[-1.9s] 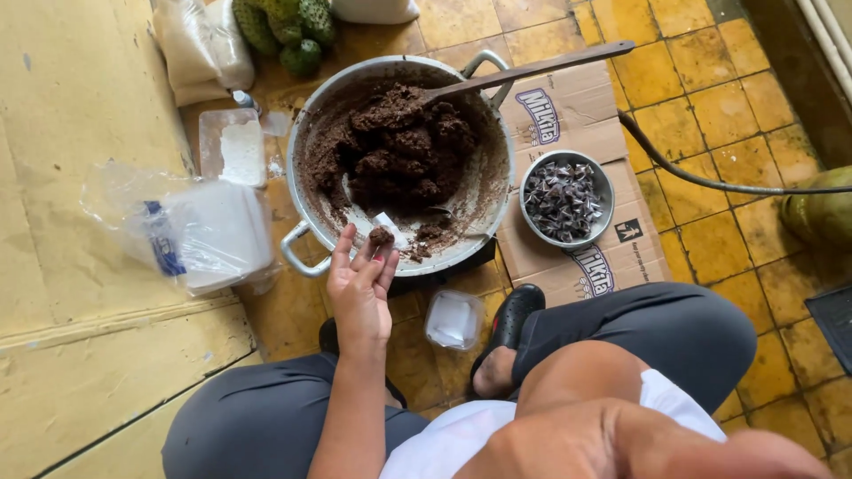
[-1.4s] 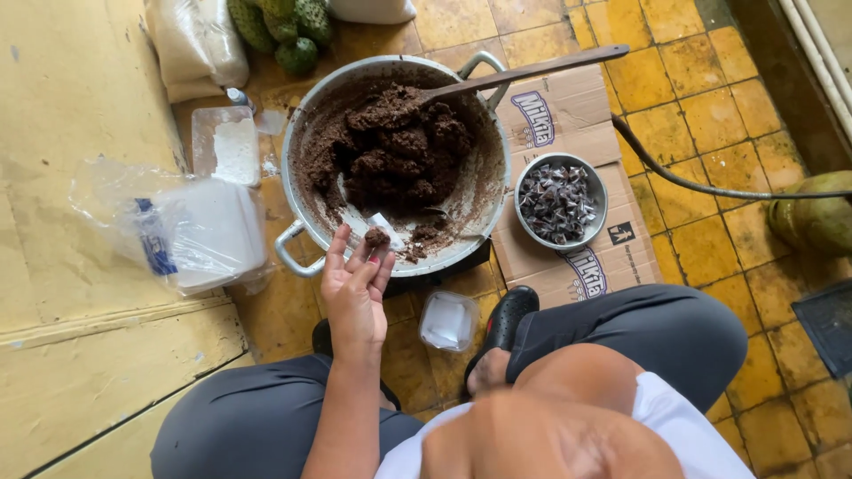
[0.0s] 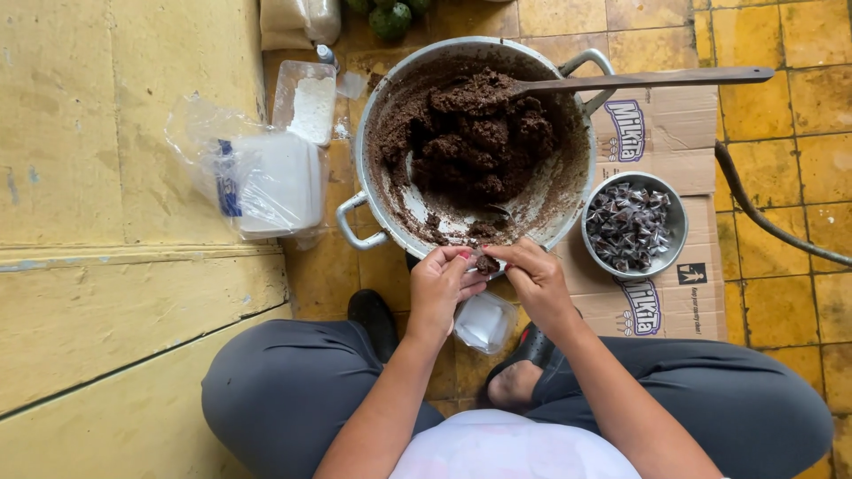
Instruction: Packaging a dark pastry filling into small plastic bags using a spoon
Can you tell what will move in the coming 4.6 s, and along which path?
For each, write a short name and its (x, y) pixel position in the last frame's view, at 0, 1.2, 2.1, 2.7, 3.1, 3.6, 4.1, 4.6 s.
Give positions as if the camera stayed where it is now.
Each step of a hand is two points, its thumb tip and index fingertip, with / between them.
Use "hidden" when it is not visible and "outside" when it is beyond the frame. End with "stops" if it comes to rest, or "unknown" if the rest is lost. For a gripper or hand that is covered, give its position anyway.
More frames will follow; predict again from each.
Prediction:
dark filling in small clear plastic wrapper: (486, 263) (489, 257) (489, 267) (512, 310) (508, 301) (480, 274) (512, 289) (521, 295)
left hand: (467, 256)/(470, 250) (469, 269)/(471, 237) (490, 278)/(487, 255) (511, 297)/(515, 285) (506, 285)/(507, 263) (471, 260)/(465, 243) (504, 290)/(499, 256) (521, 305)/(524, 279)
right hand: (511, 268)/(484, 246) (512, 272)/(492, 250) (511, 282)/(514, 277) (538, 293)/(539, 292) (545, 277)/(548, 268) (485, 301)/(484, 293) (532, 302)/(530, 303) (552, 311)/(549, 308)

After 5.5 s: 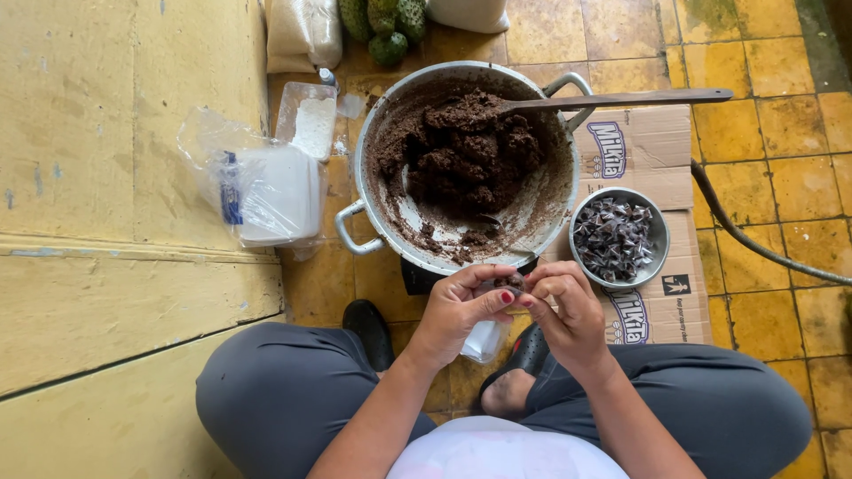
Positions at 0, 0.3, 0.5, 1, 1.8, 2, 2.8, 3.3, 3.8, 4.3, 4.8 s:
left hand: (511, 294)/(512, 270) (509, 291)/(511, 272) (507, 292)/(512, 272) (516, 302)/(520, 283) (522, 300)/(523, 280) (521, 299)/(520, 277) (489, 275)/(503, 259) (500, 281)/(505, 273) (494, 277)/(496, 277) (498, 281)/(500, 279) (501, 280)/(503, 280)
right hand: (524, 294)/(535, 298) (523, 300)/(534, 302) (551, 287)/(550, 274) (534, 293)/(504, 270) (534, 288)/(514, 269) (529, 280)/(535, 265) (516, 280)/(517, 273) (517, 284)/(517, 281) (514, 285)/(511, 275) (518, 282)/(514, 273) (520, 280)/(517, 280)

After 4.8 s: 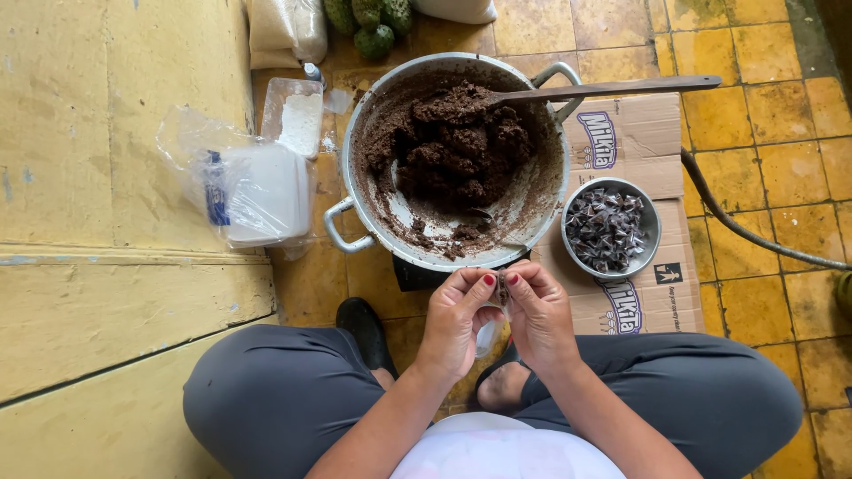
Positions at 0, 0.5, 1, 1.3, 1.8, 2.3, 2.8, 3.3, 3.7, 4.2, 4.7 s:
dark filling in small clear plastic wrapper: (501, 287) (489, 277) (487, 276) (481, 272) (472, 268) (470, 265) (476, 269) (480, 271) (476, 275) (479, 282) (482, 287)
left hand: (490, 275)/(493, 276) (476, 268)/(482, 263) (473, 267)/(480, 260) (468, 264)/(473, 254) (460, 264)/(465, 256) (459, 267)/(465, 257) (462, 266)/(469, 255) (468, 272)/(470, 260) (466, 277)/(466, 275) (473, 287)/(472, 276) (475, 291)/(473, 278)
right hand: (510, 274)/(507, 275) (495, 290)/(492, 267) (492, 282)/(492, 265) (486, 280)/(488, 264) (476, 273)/(481, 262) (493, 267)/(486, 255) (504, 258)/(483, 250) (494, 265)/(491, 262) (486, 276)/(485, 269) (490, 284)/(486, 278) (493, 285)/(489, 279)

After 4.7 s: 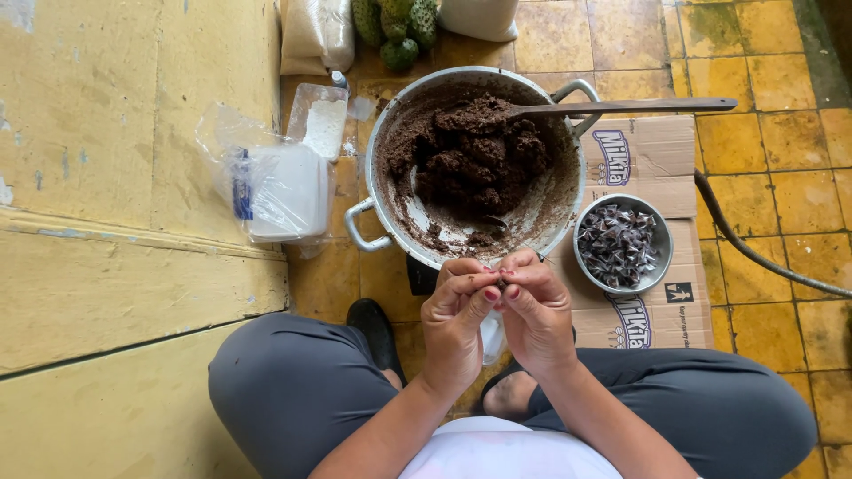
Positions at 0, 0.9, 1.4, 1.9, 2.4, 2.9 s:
dark filling in small clear plastic wrapper: (501, 285) (494, 280) (490, 280) (492, 279) (501, 271) (539, 247)
left hand: (494, 288)/(493, 275) (486, 282)/(486, 272) (485, 282)/(485, 275) (489, 280)/(488, 276) (497, 271)/(495, 263) (528, 259)/(529, 237)
right hand: (511, 284)/(506, 278) (501, 281)/(496, 275) (496, 279)/(491, 275) (497, 278)/(491, 271) (507, 273)/(503, 256) (546, 255)/(544, 239)

